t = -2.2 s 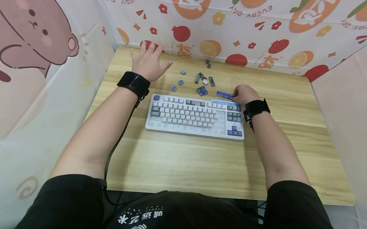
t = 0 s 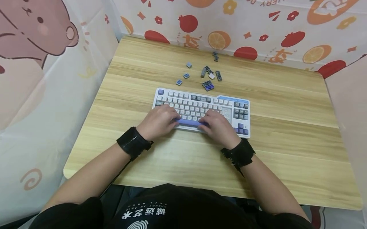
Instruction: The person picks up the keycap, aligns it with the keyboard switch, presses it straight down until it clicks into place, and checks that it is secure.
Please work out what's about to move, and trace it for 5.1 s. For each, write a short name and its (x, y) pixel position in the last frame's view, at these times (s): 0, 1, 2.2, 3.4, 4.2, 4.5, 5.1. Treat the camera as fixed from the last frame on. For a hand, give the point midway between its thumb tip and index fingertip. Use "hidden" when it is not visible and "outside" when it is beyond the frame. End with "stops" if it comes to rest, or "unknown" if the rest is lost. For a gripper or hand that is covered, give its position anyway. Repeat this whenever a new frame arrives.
short purple keycap: (210, 88) (210, 88) (207, 87) (214, 104) (215, 108) (214, 109) (207, 120)
left hand: (169, 121) (168, 123) (176, 123) (197, 105) (203, 107) (204, 109) (198, 117)
right hand: (189, 125) (188, 126) (199, 88) (203, 99) (206, 100) (204, 101) (199, 120)

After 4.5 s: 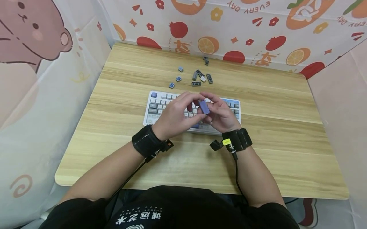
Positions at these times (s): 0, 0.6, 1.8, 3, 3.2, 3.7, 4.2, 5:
short purple keycap: (205, 107) (199, 119) (220, 108) stops
long grey keycap: (209, 78) (209, 78) (209, 78) (209, 78) (208, 78) (215, 85) (210, 88) (202, 108)
left hand: (195, 107) (191, 116) (186, 117) (172, 120) (171, 124) (174, 124) (176, 122) (187, 109)
right hand: (195, 100) (191, 120) (210, 110) (205, 94) (200, 83) (206, 90) (202, 87) (196, 106)

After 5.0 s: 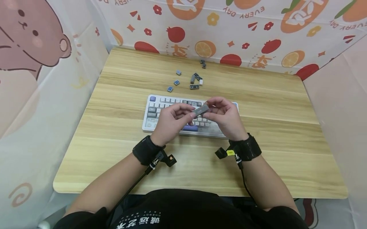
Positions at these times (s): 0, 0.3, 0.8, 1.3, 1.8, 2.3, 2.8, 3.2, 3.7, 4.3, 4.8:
long grey keycap: (201, 111) (196, 118) (203, 129) (223, 119) (216, 124) stops
small blue-grey keycap: (170, 89) (170, 89) (170, 89) (170, 89) (170, 89) (170, 89) (170, 89) (170, 89) (173, 86) (177, 82) (188, 93)
left hand: (186, 112) (191, 116) (194, 126) (190, 123) (190, 125) (190, 126) (179, 110) (161, 84) (162, 87) (169, 84) (179, 91)
right hand: (195, 109) (188, 113) (193, 130) (214, 120) (207, 126) (205, 126) (204, 126) (205, 126) (205, 126) (206, 127) (202, 121)

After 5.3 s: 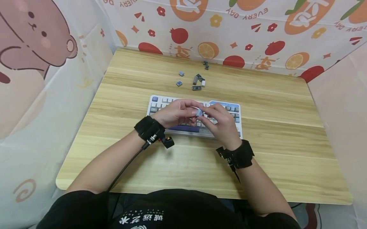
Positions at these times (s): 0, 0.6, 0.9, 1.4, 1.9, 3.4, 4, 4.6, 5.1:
small blue-grey keycap: (199, 113) (202, 117) (203, 116) (202, 117) (202, 121) (202, 129) stops
left hand: (191, 110) (192, 113) (192, 111) (192, 112) (190, 117) (187, 129) stops
right hand: (190, 114) (189, 117) (191, 116) (192, 118) (194, 122) (193, 132) stops

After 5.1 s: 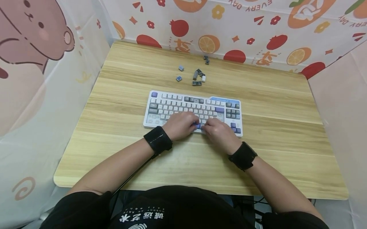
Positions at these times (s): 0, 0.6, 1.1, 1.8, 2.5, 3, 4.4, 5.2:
small blue-grey keycap: (179, 78) (179, 78) (179, 78) (182, 86) (187, 96) (187, 107) (153, 115) (151, 122)
left hand: (188, 127) (181, 105) (171, 75) (173, 78) (179, 95) (179, 107) (146, 116) (144, 124)
right hand: (193, 130) (193, 133) (192, 134) (192, 136) (189, 130) (184, 117) (176, 125) (177, 130)

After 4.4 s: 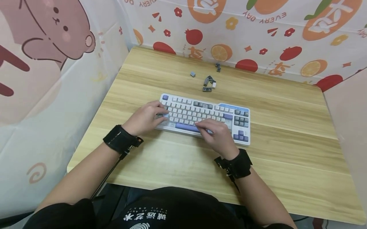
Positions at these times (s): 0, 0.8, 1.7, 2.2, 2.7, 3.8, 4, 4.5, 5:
small blue-grey keycap: (166, 116) (163, 123) (166, 125) hidden hidden hidden hidden hidden hidden
wide grey keycap: (207, 90) (207, 90) (207, 90) (207, 90) (207, 90) (206, 93) (208, 97) (204, 108) (197, 117)
left hand: (158, 117) (157, 124) (158, 126) (159, 125) (159, 122) (158, 124) (159, 123) (175, 112) (188, 117)
right hand: (186, 127) (187, 132) (187, 134) (194, 122) (202, 92) (198, 92) (197, 93) (194, 103) (190, 111)

